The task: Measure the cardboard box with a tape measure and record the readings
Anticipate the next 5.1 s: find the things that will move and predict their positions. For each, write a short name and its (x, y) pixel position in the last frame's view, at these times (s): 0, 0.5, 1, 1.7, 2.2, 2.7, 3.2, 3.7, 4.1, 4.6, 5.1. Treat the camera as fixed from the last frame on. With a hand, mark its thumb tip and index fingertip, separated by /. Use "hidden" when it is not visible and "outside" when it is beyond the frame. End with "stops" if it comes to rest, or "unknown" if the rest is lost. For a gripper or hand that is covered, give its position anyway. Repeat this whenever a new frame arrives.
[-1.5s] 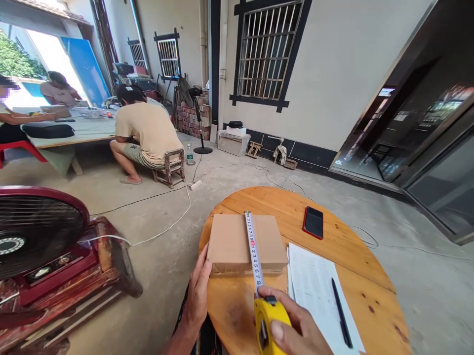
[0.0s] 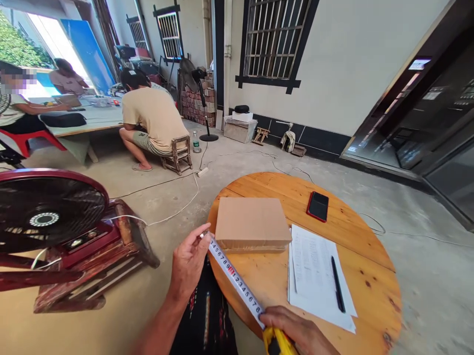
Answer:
brown cardboard box: (252, 224) (252, 224) (252, 224) (241, 214) (235, 210) stops
yellow tape measure: hidden (261, 275) (250, 215) (240, 199) stops
black pen: (337, 284) (337, 284) (337, 284) (337, 284) (337, 277) (359, 295) (354, 295) (374, 320) (417, 340) (360, 311) (327, 292)
left hand: (208, 234)/(207, 224) (213, 262)/(221, 244) (221, 252)/(212, 232) unknown

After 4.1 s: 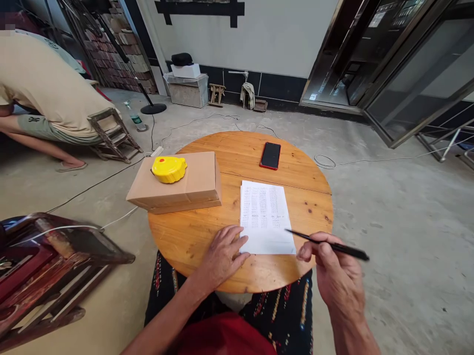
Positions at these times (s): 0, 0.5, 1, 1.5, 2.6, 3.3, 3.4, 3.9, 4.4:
black pen: (328, 245) (291, 238) (271, 230) (268, 231) (264, 234) stops
left hand: (245, 252)/(249, 241) (245, 249)/(248, 241) (243, 249)/(246, 239) (238, 243)/(244, 240) stops
right hand: (320, 246)/(314, 236) (282, 230)/(273, 224) (251, 223)/(250, 227) (249, 225)/(249, 231) (245, 226)/(245, 233) stops

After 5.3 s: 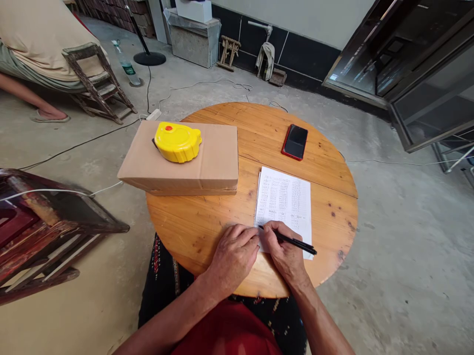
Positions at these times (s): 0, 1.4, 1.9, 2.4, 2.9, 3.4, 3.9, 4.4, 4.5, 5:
black pen: (288, 240) (293, 240) (291, 240) (292, 240) (298, 241) (294, 240) (294, 240) (302, 241) (300, 240) (296, 239)

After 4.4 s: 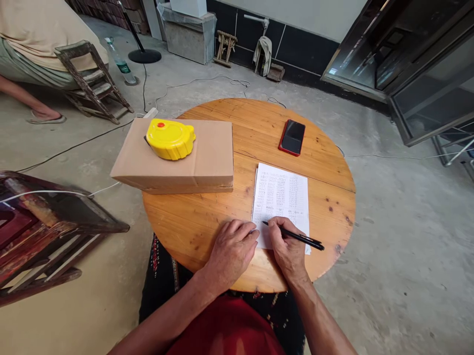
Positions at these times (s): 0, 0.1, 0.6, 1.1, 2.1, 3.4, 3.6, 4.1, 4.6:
brown cardboard box: (176, 157) (176, 157) (176, 157) (176, 157) (176, 157) (176, 157) (176, 157) (186, 161) (196, 174)
yellow tape measure: (170, 139) (170, 139) (170, 139) (170, 139) (170, 139) (170, 139) (170, 139) (166, 134) (279, 147)
black pen: (294, 235) (293, 235) (289, 233) (289, 233) (313, 239) (281, 226) stops
left hand: (254, 238)/(260, 235) (254, 239)/(260, 236) (254, 239)/(260, 236) (254, 238)/(260, 235) (253, 240)/(260, 237) (253, 246)/(258, 246) (229, 245)/(239, 243) (123, 167)/(117, 151) (133, 205)/(128, 175)
right hand: (272, 222)/(268, 227) (271, 223)/(267, 227) (269, 222)/(265, 227) (269, 222)/(266, 228) (284, 219)/(280, 223) (302, 211)/(292, 199) (296, 202)/(289, 191) (151, 154)/(171, 106) (281, 144)/(273, 128)

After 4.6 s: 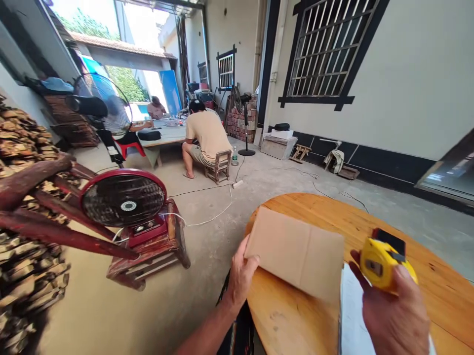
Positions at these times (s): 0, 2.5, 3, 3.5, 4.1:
brown cardboard box: (295, 252) (310, 271) (309, 273) (310, 274) hidden
yellow tape measure: (385, 264) hidden outside (470, 314) (450, 297)
left hand: (258, 258)/(257, 236) (260, 326)/(245, 335) (266, 258)/(261, 239) (270, 245)/(261, 224) unknown

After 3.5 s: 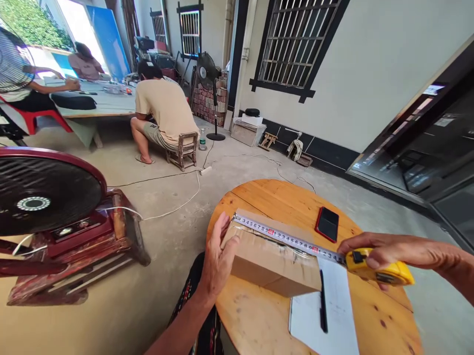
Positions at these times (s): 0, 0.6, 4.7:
brown cardboard box: (270, 256) hidden (267, 239)
yellow tape measure: (376, 267) (368, 257) (334, 282)
right hand: (367, 263)/(337, 258) (365, 262)/(338, 258) (342, 272)/(328, 257)

